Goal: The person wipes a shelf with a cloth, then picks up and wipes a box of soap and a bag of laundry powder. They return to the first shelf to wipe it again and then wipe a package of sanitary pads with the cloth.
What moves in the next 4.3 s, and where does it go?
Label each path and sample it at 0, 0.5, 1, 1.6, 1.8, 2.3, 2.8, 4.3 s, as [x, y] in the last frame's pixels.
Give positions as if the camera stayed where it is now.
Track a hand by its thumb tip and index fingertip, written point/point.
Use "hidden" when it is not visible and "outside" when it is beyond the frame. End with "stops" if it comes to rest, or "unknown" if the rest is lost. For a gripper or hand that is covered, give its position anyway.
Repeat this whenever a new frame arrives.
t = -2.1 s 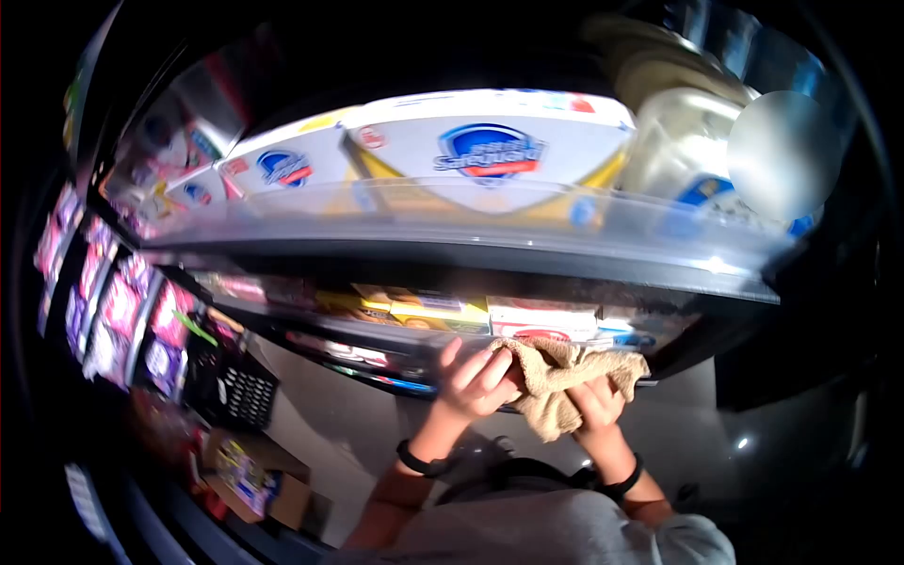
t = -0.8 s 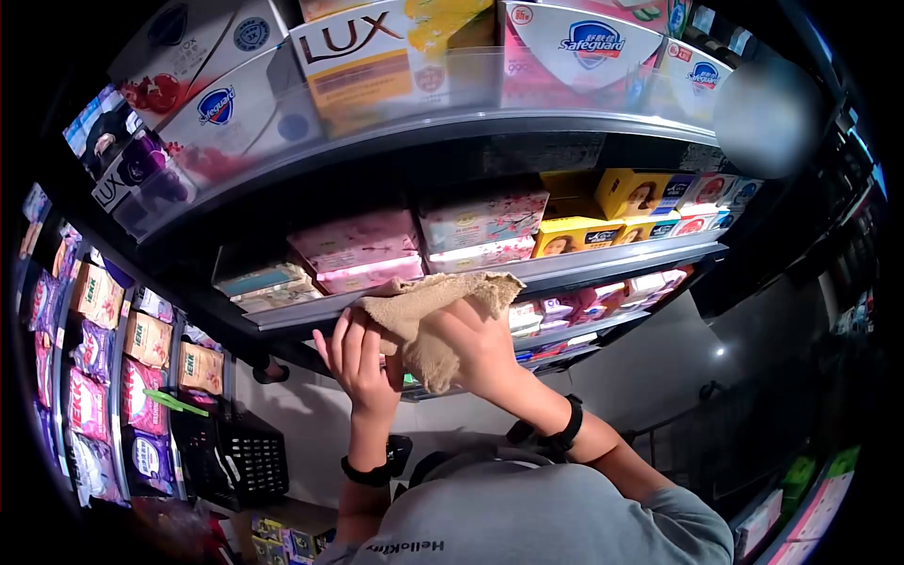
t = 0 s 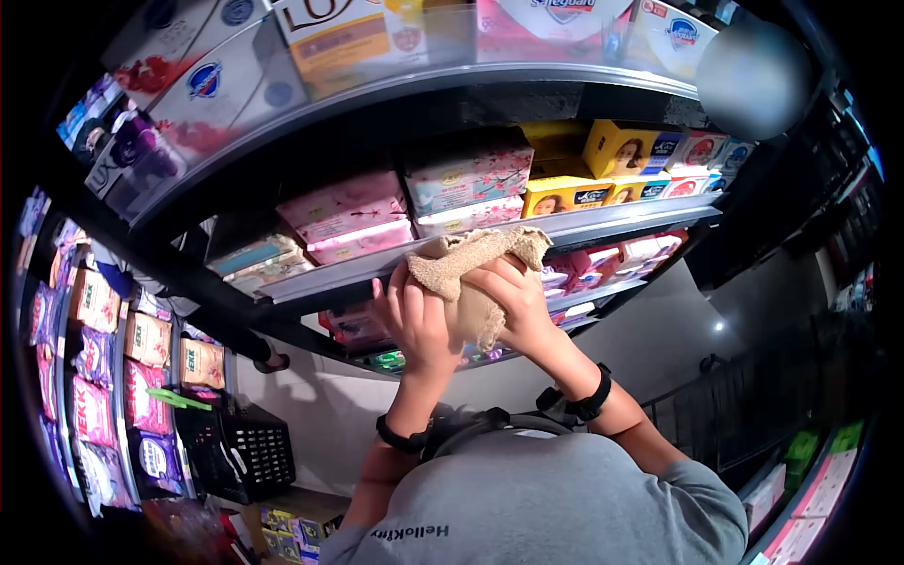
tan cleaning cloth: [473, 271] [570, 256] [626, 240] [579, 301] [567, 377] [604, 350] [609, 320] [670, 294]
pink OMO soap pack: hidden hidden hidden hidden [484, 293] [490, 294] [531, 307] [610, 271]
left hand: [457, 292]/[441, 271] [545, 299]/[544, 267] [482, 239]/[477, 224] [490, 308]/[487, 288] [509, 352]/[515, 334] [492, 272]/[467, 251] [526, 320]/[513, 291] [625, 294]/[546, 236]
right hand: [470, 310]/[468, 272] [551, 288]/[569, 261] [609, 252]/[635, 222] [606, 308]/[602, 292] [579, 351]/[564, 349] [635, 336]/[612, 335] [628, 309]/[609, 303] [728, 291]/[647, 294]

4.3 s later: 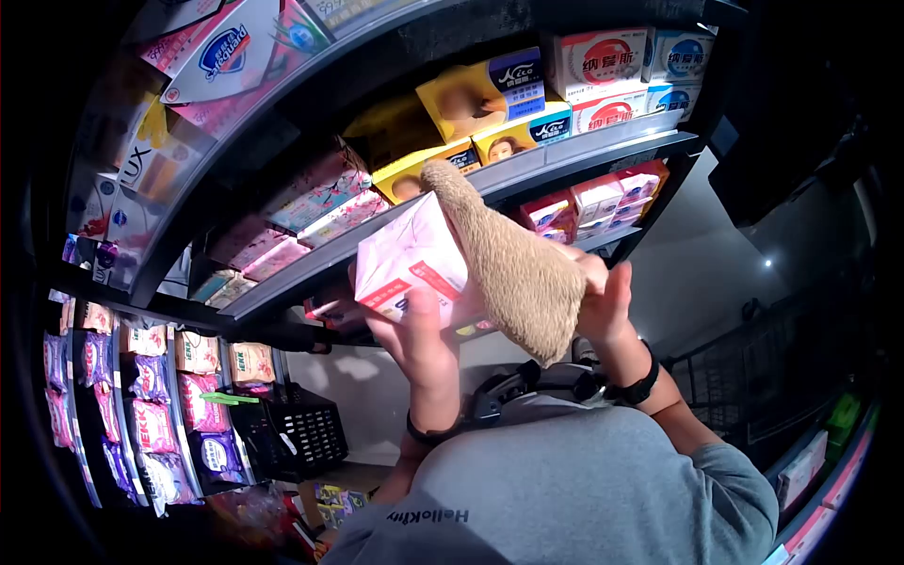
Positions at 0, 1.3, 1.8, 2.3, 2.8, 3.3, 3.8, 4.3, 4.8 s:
tan cleaning cloth: [520, 275] [530, 259] [518, 293] [515, 265] [515, 272] [496, 290] [453, 361] [424, 373] [418, 373]
pink OMO soap pack: [411, 263] [464, 276] [461, 275] [467, 269] [473, 299] [388, 311] [358, 340] [366, 366] [354, 377]
left hand: [419, 290]/[370, 232] [515, 300]/[421, 242] [437, 281]/[440, 232] [457, 302]/[436, 230] [480, 304]/[460, 255] [426, 323]/[353, 271] [397, 356]/[334, 296] [387, 376]/[366, 333] [357, 378]/[350, 352]
right hand: [627, 262]/[501, 274] [531, 233]/[501, 241] [540, 289]/[502, 246] [518, 288]/[510, 245] [527, 274]/[517, 256] [503, 253]/[485, 235] [429, 301]/[409, 304] [405, 362]/[399, 328] [398, 356]/[396, 338]

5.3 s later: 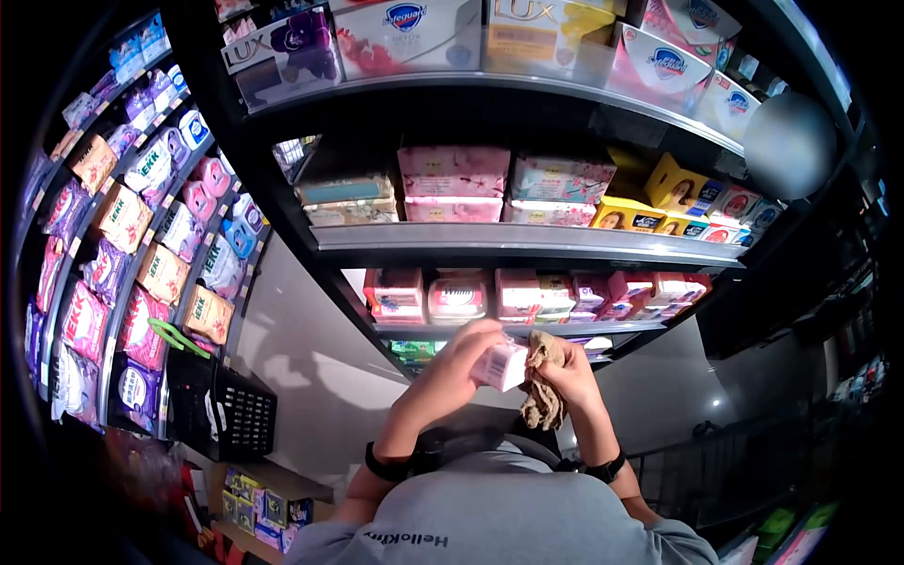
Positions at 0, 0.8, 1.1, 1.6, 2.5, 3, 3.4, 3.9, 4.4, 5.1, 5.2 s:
tan cleaning cloth: [542, 381] [565, 389] [560, 393] [551, 365] [532, 371] [528, 374] [558, 336] [530, 375] [532, 347] [524, 343] [529, 336]
pink OMO soap pack: [500, 363] [524, 367] [518, 361] [492, 353] [486, 351] [482, 363] [495, 380] [491, 397] [482, 356] [485, 330] [487, 326]
left hand: [476, 371]/[502, 339] [502, 364]/[526, 337] [500, 363]/[509, 338] [489, 363]/[478, 333] [488, 361]/[478, 336] [500, 376]/[482, 335] [507, 398]/[496, 350] [503, 411]/[493, 365] [512, 382]/[446, 322] [496, 350]/[443, 300] [488, 343]/[453, 299]
right hand: [535, 360]/[530, 352] [560, 365]/[549, 358] [557, 380]/[547, 363] [554, 358]/[546, 349] [530, 355]/[520, 342] [523, 357]/[513, 348] [576, 331]/[570, 309] [514, 381]/[510, 360] [555, 348]/[517, 330] [543, 321]/[502, 308] [540, 326]/[511, 308]

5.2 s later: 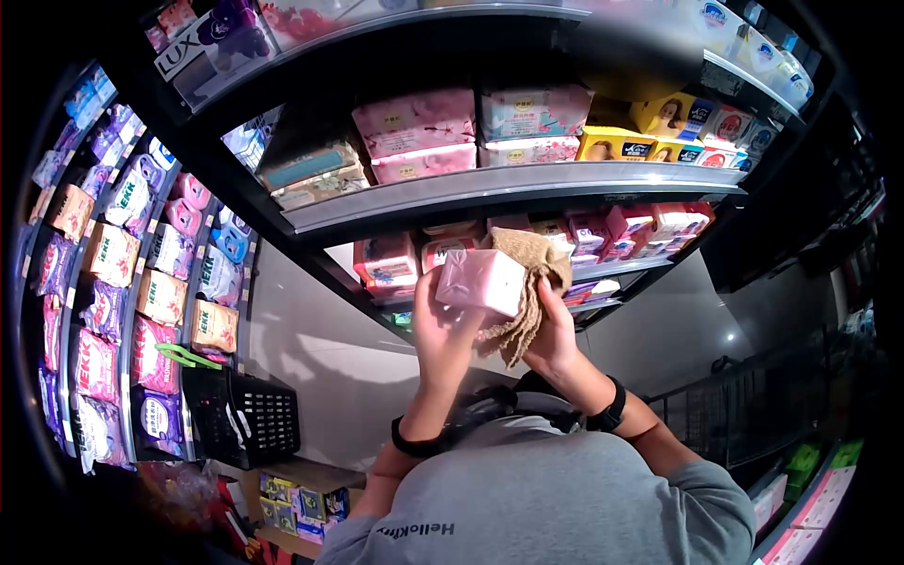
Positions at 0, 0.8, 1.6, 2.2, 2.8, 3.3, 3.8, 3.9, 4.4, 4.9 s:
tan cleaning cloth: [528, 287] [537, 351] [561, 325] [572, 298] [536, 312] [306, 406] [203, 391] [200, 366] [155, 275] [156, 181]
pink OMO soap pack: [480, 282] [517, 315] [526, 294] [535, 243] [508, 244] hidden hidden hidden hidden hidden
left hand: [484, 300]/[440, 259] [539, 337]/[510, 271] [527, 302]/[509, 263] [540, 259]/[521, 233] [474, 252]/[456, 243] [306, 419]/[306, 408] [202, 394]/[205, 395] [196, 368]/[199, 369] [150, 276]/[154, 275] [126, 237]/[123, 235]
right hand: [538, 274]/[505, 259] [537, 277]/[511, 278] [564, 289]/[546, 288] [575, 266]/[558, 268] [536, 274]/[520, 281] [301, 401]/[296, 401] [196, 387]/[197, 384] [199, 359]/[200, 360] [156, 261]/[158, 272] [153, 180]/[156, 179]

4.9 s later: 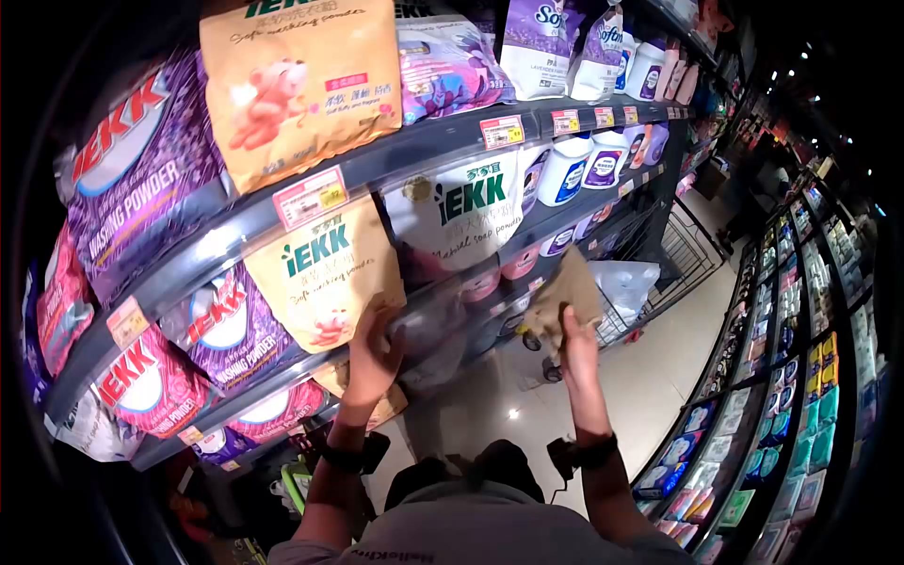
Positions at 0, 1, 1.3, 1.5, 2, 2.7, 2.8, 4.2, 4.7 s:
tan cleaning cloth: [565, 304] [507, 217] [507, 190] [509, 188] [509, 206] [501, 246] [492, 244] [503, 237] [506, 246]
left hand: [400, 328]/[397, 310] [454, 211]/[439, 178] [457, 211]/[442, 179] [461, 211]/[443, 181] [470, 219]/[444, 189] [476, 221]/[434, 193] [471, 222]/[437, 194] [471, 233]/[445, 202] [478, 233]/[447, 202]
right hand: [567, 305]/[566, 291] [508, 241]/[495, 210] [508, 216]/[495, 180] [506, 216]/[497, 180] [508, 236]/[502, 195] [502, 273]/[496, 249] [493, 268]/[486, 247] [507, 262]/[494, 238] [506, 274]/[499, 240]

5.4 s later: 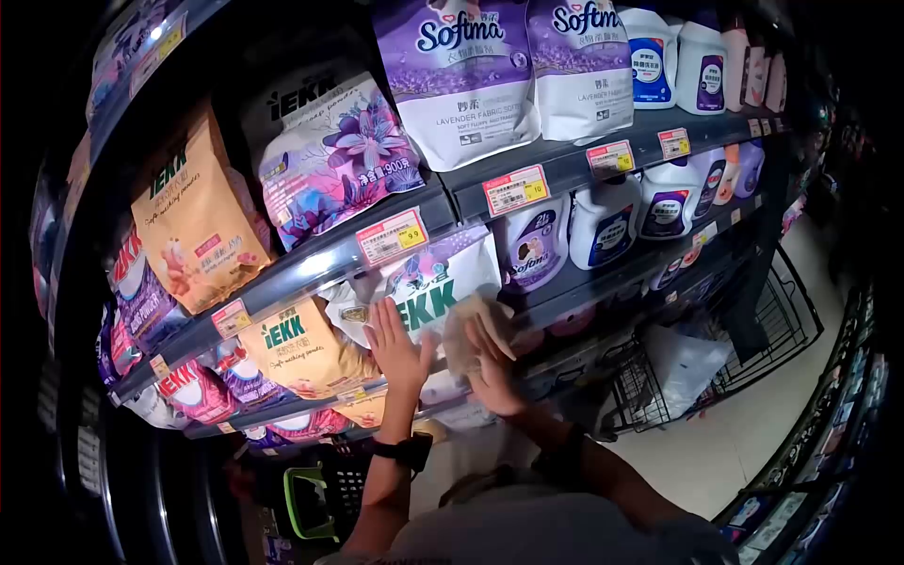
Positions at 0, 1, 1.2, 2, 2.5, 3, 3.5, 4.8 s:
tan cleaning cloth: [477, 332] [440, 325] [441, 326] [466, 300] [467, 310] [472, 267] [468, 279] [474, 331]
left hand: [428, 327]/[386, 296] [429, 329]/[397, 302] [424, 328]/[395, 303] [413, 327]/[385, 297] [401, 315]/[385, 285] [399, 269]/[394, 263] [401, 267]/[397, 272] [395, 283]/[383, 259]
right hand: [469, 361]/[465, 320] [431, 359]/[425, 329] [432, 358]/[426, 330] [460, 334]/[453, 303] [465, 346]/[452, 309] [441, 293]/[444, 248] [452, 320]/[445, 273] [464, 360]/[454, 330]

